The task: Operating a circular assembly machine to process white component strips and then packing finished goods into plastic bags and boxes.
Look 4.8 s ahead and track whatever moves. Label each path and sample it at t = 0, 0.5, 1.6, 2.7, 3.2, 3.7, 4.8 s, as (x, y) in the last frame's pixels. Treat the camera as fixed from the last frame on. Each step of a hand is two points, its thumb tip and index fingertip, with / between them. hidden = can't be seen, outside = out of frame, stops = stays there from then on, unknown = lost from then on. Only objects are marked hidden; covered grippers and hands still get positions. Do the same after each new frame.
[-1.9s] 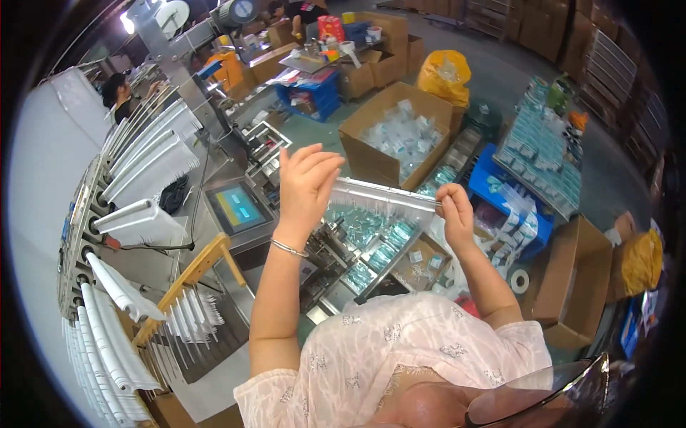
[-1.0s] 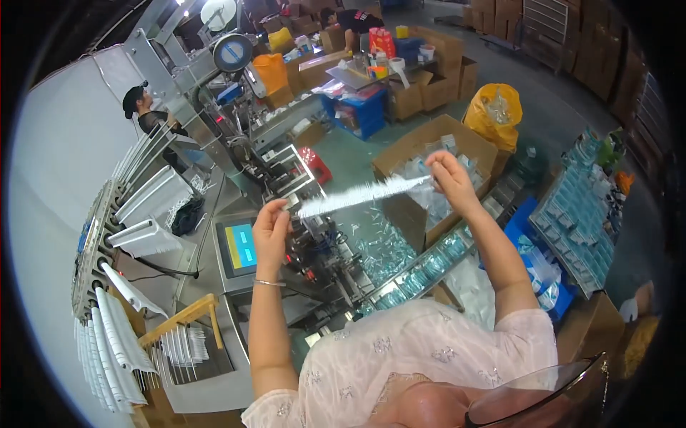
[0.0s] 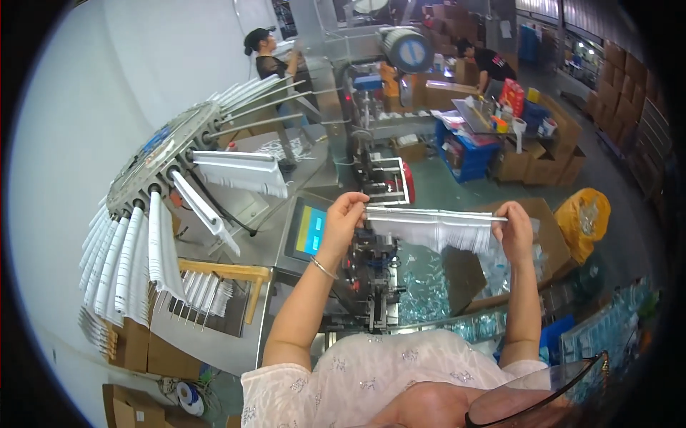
thin metal transfer rod: (434, 213) (392, 129) (298, 126) (316, 126) (454, 154) (315, 308) (301, 326)
row of white strips: (433, 228) (383, 145) (263, 145) (263, 141) (263, 141) (263, 141) (274, 136)
left hand: (362, 202)/(368, 199) (298, 137)/(302, 120) (257, 344)/(260, 339) (252, 344)/(255, 342) (280, 356)/(283, 351) (283, 344)/(277, 321) (278, 360)/(275, 344)
right hand: (513, 206)/(502, 213) (487, 139)/(469, 139) (357, 107)/(343, 115) (366, 105)/(350, 125) (523, 157)/(507, 170) (352, 192)/(333, 203) (293, 141)/(294, 133)

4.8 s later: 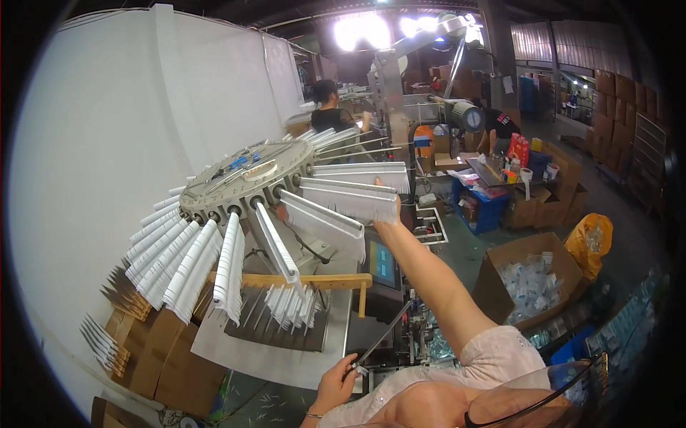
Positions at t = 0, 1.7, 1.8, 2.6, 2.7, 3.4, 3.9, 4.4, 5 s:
thin metal transfer rod: (382, 336) (387, 339) (387, 339) (386, 335) (384, 319) (420, 311) (405, 309) (265, 377) (250, 372)
row of white strips: (294, 306) (294, 306) (294, 306) (294, 306) (294, 306) (294, 306) (294, 306) (294, 306) (274, 354)
left hand: (356, 372)/(354, 356) (360, 375)/(359, 360) (360, 374)/(359, 360) (359, 371)/(357, 355) (357, 361)/(353, 343) (390, 344)/(390, 321) (397, 344)/(405, 316) (283, 302)/(290, 299) (276, 336)/(289, 337)

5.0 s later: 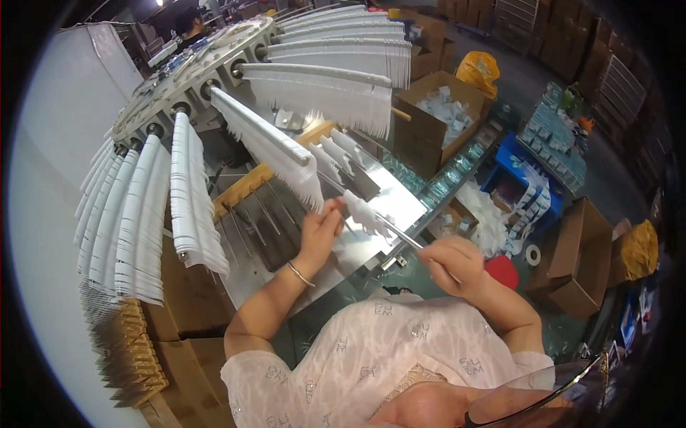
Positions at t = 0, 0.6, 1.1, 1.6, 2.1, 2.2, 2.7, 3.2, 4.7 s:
thin metal transfer rod: (390, 227) (398, 211) (397, 192) (444, 223) (470, 177) (480, 154) (473, 97) (499, 114) (434, 77)
row of white strips: (363, 214) (357, 189) (385, 188) (449, 229) (477, 175) (484, 153) (472, 94) (500, 121) (441, 75)
left hand: (336, 207)/(344, 202) (325, 176)/(333, 176) (315, 145)/(322, 150) (367, 188)/(377, 187) (429, 195)/(423, 211) (448, 183)/(447, 198) (500, 144)/(499, 143) (443, 96)/(445, 95) (407, 63)/(404, 59)
right hand: (431, 258)/(426, 252) (436, 242)/(429, 235) (447, 240)/(444, 233) (522, 243)/(518, 240) (527, 131)/(522, 124) (533, 135)/(531, 131) (505, 141)/(501, 137) (542, 125)/(538, 126) (472, 64)/(470, 63)

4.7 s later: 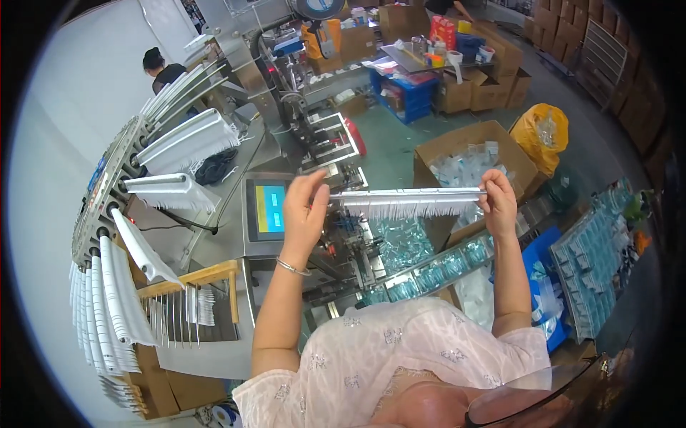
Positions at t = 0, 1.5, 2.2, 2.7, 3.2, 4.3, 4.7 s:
thin metal transfer rod: (405, 194) (230, 79) (224, 84) (225, 84) (230, 84) (253, 75) (321, 123)
row of white strips: (407, 202) (207, 107) (201, 111) (203, 111) (194, 114) stops
left hand: (327, 188)/(329, 175) (307, 210)/(304, 196) (296, 254)/(293, 245) (296, 260)/(295, 252) (297, 263)/(298, 258) (303, 271)/(303, 266) (298, 251)/(295, 237)
right hand: (491, 181)/(488, 177) (253, 58)/(248, 66) (262, 54)/(256, 61) (263, 53)/(260, 66) (265, 51)/(260, 71) (303, 38)/(297, 51) (380, 76)/(376, 89)

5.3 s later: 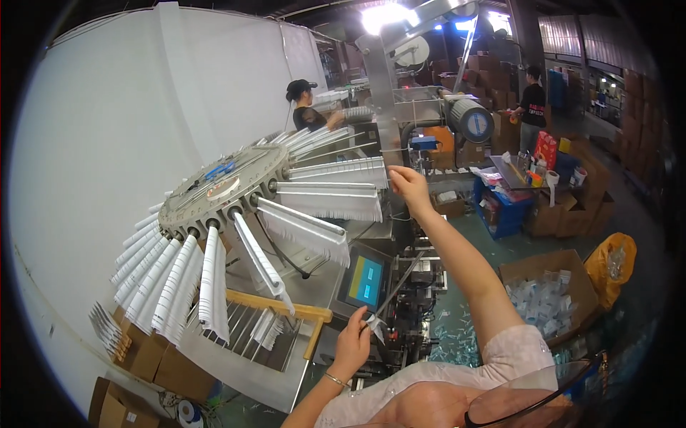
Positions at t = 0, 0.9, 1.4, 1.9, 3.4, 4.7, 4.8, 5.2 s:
thin metal transfer rod: (394, 289) (390, 297) (381, 286) (375, 347) (228, 405) (246, 328) (253, 333) (247, 332)
small bunch of white strips: (267, 328) (267, 328) (267, 328) (267, 328) hidden (225, 336) (231, 338) (233, 339)
wooden rack with metal pins: (268, 305) (268, 305) (268, 305) (268, 305) (268, 305) (268, 305) (268, 305) (250, 277)
left hand: (367, 328)/(363, 308) (364, 333)/(361, 313) (354, 330)/(347, 309) (338, 372)/(340, 351) (257, 320)/(264, 324) (231, 318)/(232, 314) (226, 318)/(227, 309) (195, 266)/(206, 260)
right hand: (394, 171)/(389, 168) (386, 177)/(385, 179) (411, 251)/(408, 242) (413, 332)/(414, 310) outside (281, 344)/(286, 345) (287, 349)/(291, 343) (334, 305)/(359, 280)

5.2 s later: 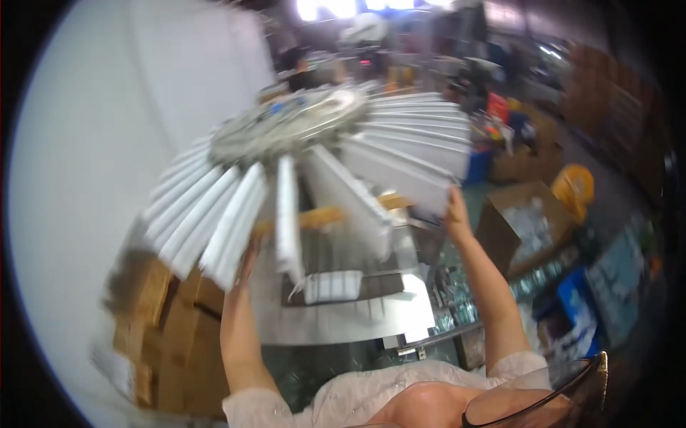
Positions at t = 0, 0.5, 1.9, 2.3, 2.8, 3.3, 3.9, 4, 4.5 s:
wooden rack with metal pins: (324, 216) (207, 344) (153, 285) (153, 285) hidden hidden hidden hidden hidden
wooden rack with metal pins: hidden (120, 365) (118, 343) (110, 332) (138, 332) (220, 296) (265, 231) (256, 236) (234, 247)
left hand: (242, 228)/(252, 220) (141, 337)/(143, 334) (164, 401)/(165, 397) (120, 350)/(112, 342) (91, 322)/(95, 318) (182, 307)/(190, 309) (214, 283)/(217, 277) (218, 274)/(223, 272) (223, 253)/(231, 254)
right hand: (435, 203)/(445, 179) (290, 369)/(287, 361) (159, 347)/(162, 351) (172, 356)/(173, 353) (199, 359)/(202, 354) (398, 272)/(402, 273) (453, 194)/(443, 198) (448, 191)/(436, 193) (452, 186)/(444, 187)

